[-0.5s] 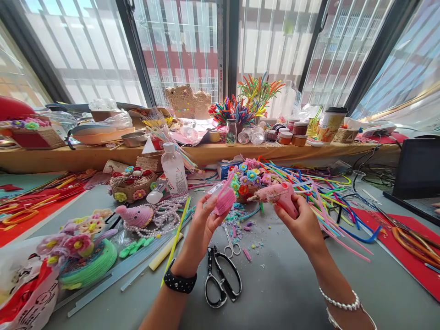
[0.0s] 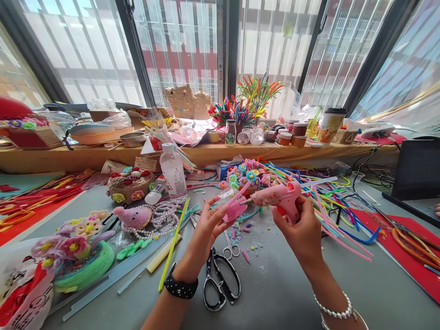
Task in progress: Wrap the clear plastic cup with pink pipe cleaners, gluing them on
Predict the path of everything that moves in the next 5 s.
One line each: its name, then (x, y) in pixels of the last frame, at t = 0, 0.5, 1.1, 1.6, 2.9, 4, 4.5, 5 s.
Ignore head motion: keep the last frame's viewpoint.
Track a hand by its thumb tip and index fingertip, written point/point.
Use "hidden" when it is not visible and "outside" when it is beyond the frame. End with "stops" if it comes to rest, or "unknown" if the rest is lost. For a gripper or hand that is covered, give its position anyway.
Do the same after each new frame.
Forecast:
right hand: (272, 208)/(288, 202) (271, 210)/(287, 205) (275, 210)/(289, 208) (278, 211)/(290, 209) (283, 208)/(294, 206) (290, 208)/(297, 206) stops

